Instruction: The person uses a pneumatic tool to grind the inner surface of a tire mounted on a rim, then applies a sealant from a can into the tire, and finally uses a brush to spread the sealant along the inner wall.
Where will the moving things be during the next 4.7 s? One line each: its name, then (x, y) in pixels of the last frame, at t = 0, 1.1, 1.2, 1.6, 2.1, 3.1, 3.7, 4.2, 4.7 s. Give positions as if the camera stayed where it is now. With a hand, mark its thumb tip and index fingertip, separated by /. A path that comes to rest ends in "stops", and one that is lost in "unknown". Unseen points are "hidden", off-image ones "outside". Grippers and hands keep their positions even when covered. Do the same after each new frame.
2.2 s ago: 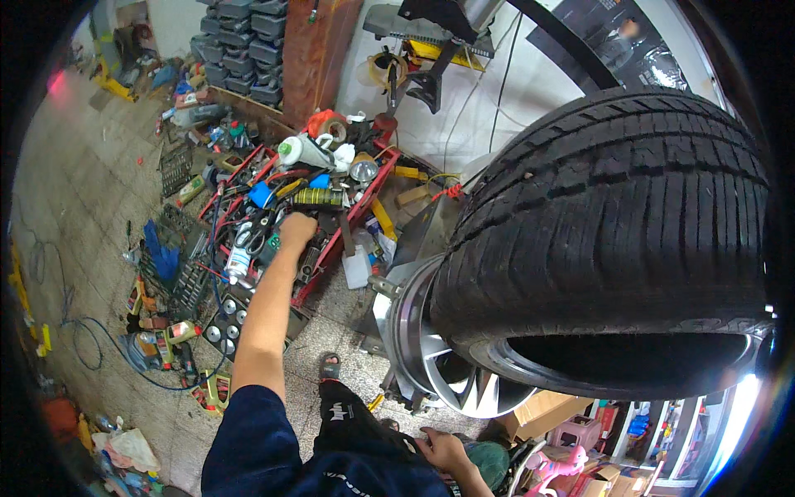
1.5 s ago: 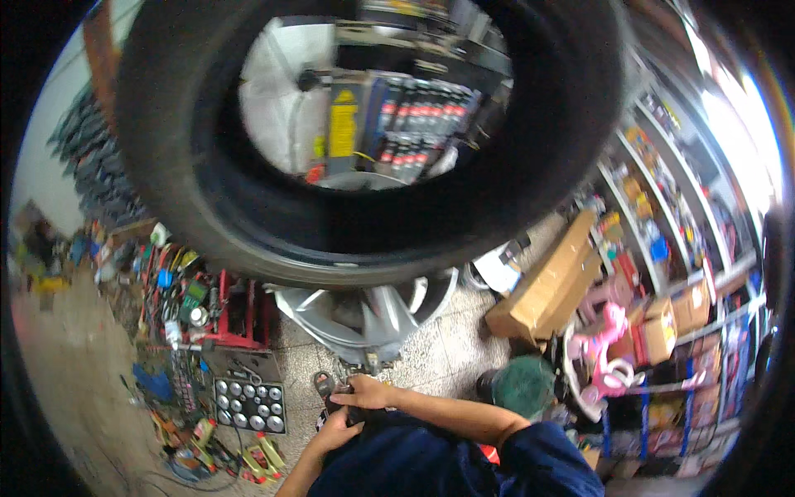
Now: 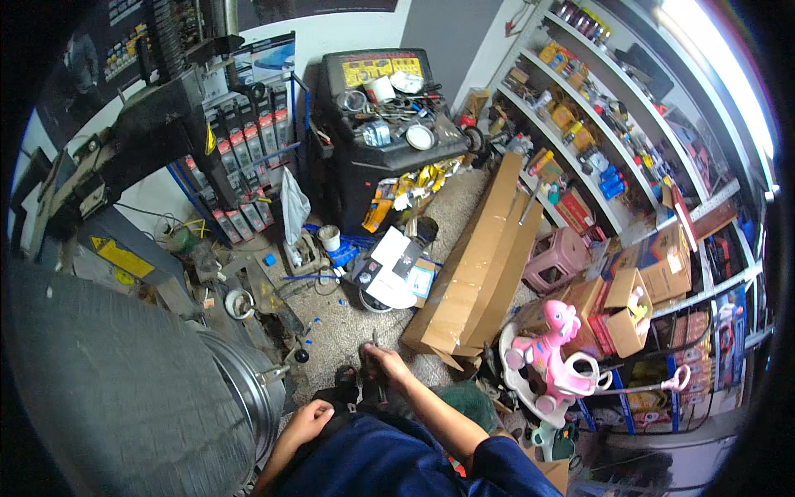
metal stitcher roller with black handle: (376, 347) (283, 254) (281, 270) (289, 289) (299, 288) (308, 296) (304, 299) (313, 339) (374, 460)
round red-edged tire patch: hidden hidden hidden hidden hidden hidden hidden (326, 320) (377, 446)
clear plastic jar: (352, 103) (352, 103) (352, 103) (362, 109) (350, 100) (342, 95) (333, 80) (337, 86) hidden
left hand: (333, 412)/(331, 410) (298, 254)/(291, 254) (299, 269)/(290, 272) (308, 291)/(301, 297) (318, 286)/(311, 292) (323, 294)/(318, 298) (321, 295)/(317, 301) (331, 326)/(324, 333) (380, 446)/(379, 448)
right hand: (367, 347)/(369, 357) (345, 137)/(344, 133) (348, 126)/(347, 122) (351, 140)/(353, 141) (357, 104)/(355, 107) (356, 89)/(365, 93) (350, 84)/(355, 86) (332, 311)/(327, 310) (377, 448)/(372, 447)

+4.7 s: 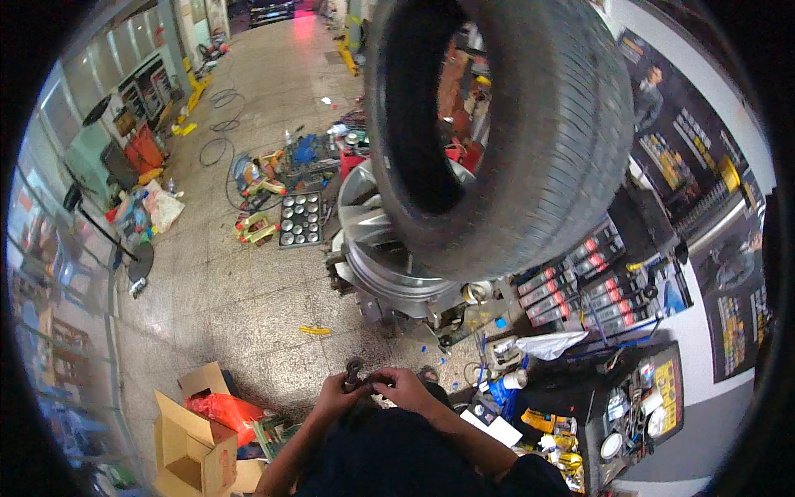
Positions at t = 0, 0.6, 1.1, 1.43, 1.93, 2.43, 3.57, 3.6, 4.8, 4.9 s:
metal stitcher roller with black handle: (352, 376) (266, 352) (236, 265) (253, 230) (273, 191) (305, 212) (327, 208) (326, 208) (291, 199) (290, 201)
round red-edged tire patch: (369, 384) (282, 349) (252, 264) (264, 236) (279, 199) (309, 222) (332, 213) (332, 212) (300, 210) (299, 211)
left hand: (369, 387)/(362, 386) (280, 349)/(281, 352) (249, 262)/(248, 269) (262, 231)/(260, 239) (276, 197)/(273, 200) (304, 221)/(303, 221) (325, 219)/(329, 216) (325, 218)/(328, 214) (294, 207)/(292, 204) (294, 208)/(292, 206)
right hand: (372, 385)/(370, 379) (287, 349)/(291, 346) (262, 267)/(266, 270) (339, 306)/(349, 307) (295, 305)/(304, 311) (300, 268)/(307, 269) (338, 216)/(336, 217) (335, 215)/(333, 216) (428, 129)/(424, 124) (426, 148)/(421, 147)

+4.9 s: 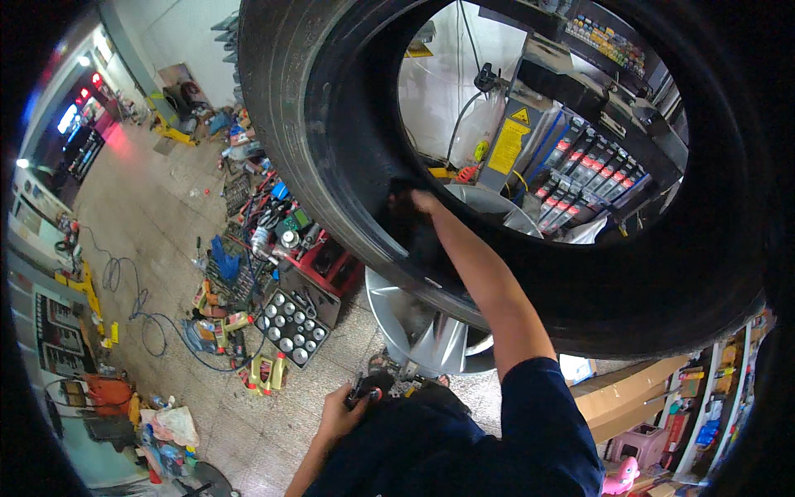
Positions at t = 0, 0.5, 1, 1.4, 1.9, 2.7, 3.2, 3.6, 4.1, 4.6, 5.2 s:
metal stitcher roller with black handle: (354, 395) (356, 384) (356, 386) (359, 384) (365, 377) (352, 376) (363, 381) (360, 382) (362, 384) (364, 382) (355, 393)
round red-edged tire patch: (375, 395) (377, 385) (375, 387) (379, 386) (384, 381) (372, 378) (383, 384) (379, 384) (382, 386) (383, 384) (375, 394)
left hand: (369, 399)/(361, 396) (371, 389)/(363, 386) (371, 391)/(363, 388) (374, 390)/(364, 387) (379, 382)/(370, 376) (368, 382)/(356, 381) (379, 386)/(367, 383) (376, 386)/(363, 385) (377, 389)/(364, 388) (379, 387)/(367, 386) (370, 396)/(360, 394)
right hand: (403, 192)/(393, 193) (395, 256)/(394, 259) (449, 269)/(447, 272) (437, 241)/(436, 244) (466, 291)/(470, 287) (438, 218)/(440, 208) (428, 218)/(443, 215) (420, 218)/(422, 205) (443, 221)/(450, 207) (442, 222)/(447, 209) (429, 255)/(427, 249)

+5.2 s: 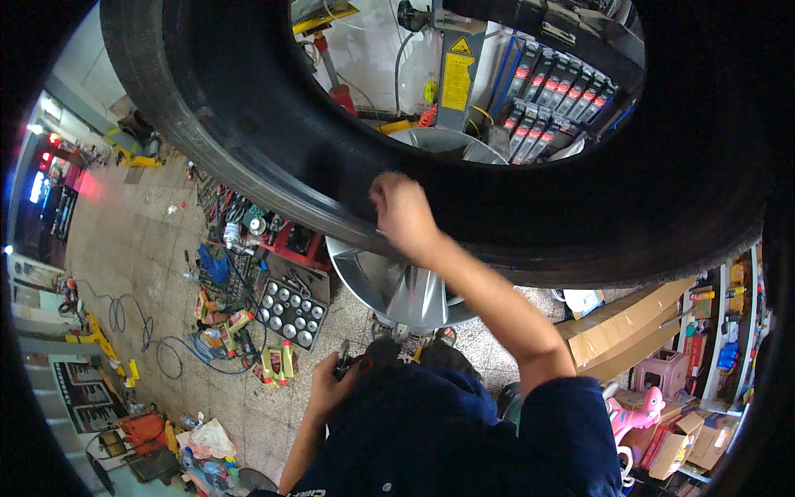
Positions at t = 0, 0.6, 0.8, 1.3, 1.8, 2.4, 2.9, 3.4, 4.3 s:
metal stitcher roller with black handle: (342, 365) (271, 376) (270, 375) (267, 362) (274, 356) (264, 361) (292, 364) (289, 378) (299, 354)
round red-edged tire patch: (361, 363) (290, 363) (288, 362) (286, 351) (295, 348) (285, 348) (313, 352) (309, 366) (320, 340)
left hand: (357, 366)/(347, 366) (284, 368)/(277, 365) (283, 367)/(275, 364) (281, 354)/(274, 353) (290, 350)/(283, 348) (280, 351)/(276, 350) (307, 356)/(301, 353) (306, 370)/(301, 369) (316, 344)/(312, 342)
right hand: (382, 207)/(379, 202) (358, 306)/(347, 300) (371, 218)/(370, 213) (411, 169)/(412, 167) (421, 171)/(423, 166) (368, 328)/(347, 322) (390, 164)/(386, 170) (402, 175)/(408, 173) (489, 381)/(487, 375)

